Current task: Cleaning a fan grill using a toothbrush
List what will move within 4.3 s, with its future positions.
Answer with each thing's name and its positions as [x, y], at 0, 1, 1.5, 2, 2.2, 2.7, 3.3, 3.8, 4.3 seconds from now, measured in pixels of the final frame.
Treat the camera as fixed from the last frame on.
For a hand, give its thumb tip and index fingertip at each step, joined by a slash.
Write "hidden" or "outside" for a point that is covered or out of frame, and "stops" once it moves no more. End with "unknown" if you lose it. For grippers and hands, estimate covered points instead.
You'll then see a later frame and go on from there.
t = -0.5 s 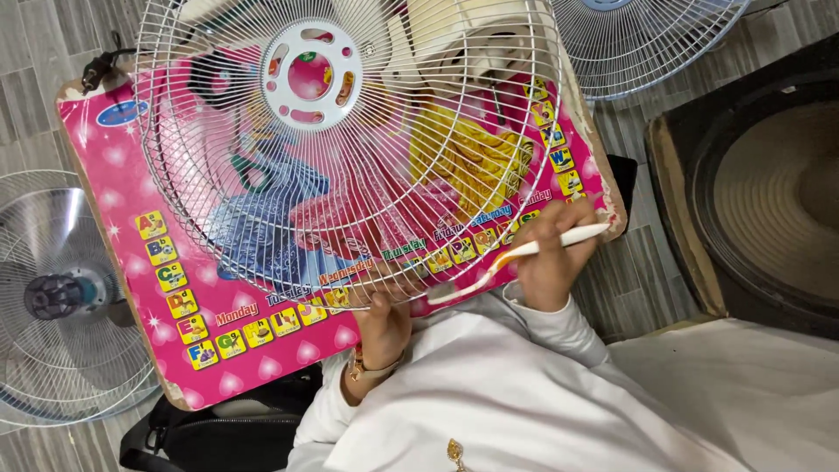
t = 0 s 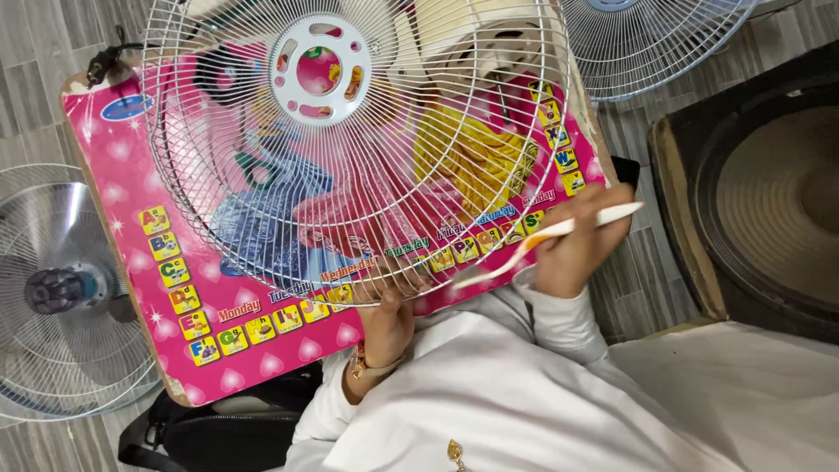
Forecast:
white wire fan grill: [351, 121] [344, 121] [341, 121] [349, 120] [348, 119] [345, 118] [347, 120] [345, 120] [332, 125]
white and orange toothbrush: [544, 236] [548, 237] [515, 247] [545, 228] [552, 223] [516, 251] [600, 225] [556, 221] [552, 214]
left hand: [388, 287]/[398, 278] [393, 292]/[389, 280] [390, 295]/[396, 298] [398, 296]/[400, 306] [401, 293]/[399, 302] [393, 292]/[397, 299] [391, 297]/[398, 300] [404, 297]/[414, 293] [369, 304]/[386, 300]
right hand: [590, 196]/[603, 219] [594, 190]/[616, 214] [548, 216]/[588, 223] [608, 201]/[617, 214] [624, 194]/[628, 209] [540, 212]/[577, 228] [653, 180]/[663, 209] [614, 169]/[612, 192] [616, 166]/[603, 187]

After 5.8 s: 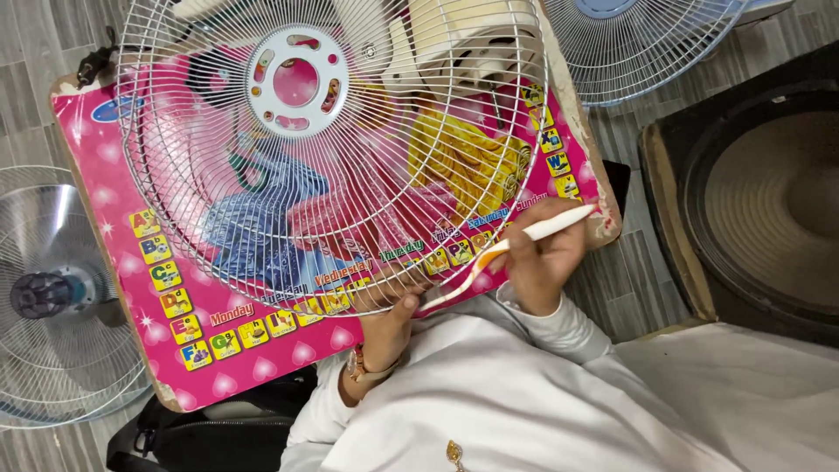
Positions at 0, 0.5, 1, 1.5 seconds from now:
white and orange toothbrush: [505, 246] [563, 206] [518, 233] [562, 207]
right hand: [510, 227]/[546, 216] [612, 176]/[626, 173] [537, 201]/[561, 198] [604, 175]/[620, 181]

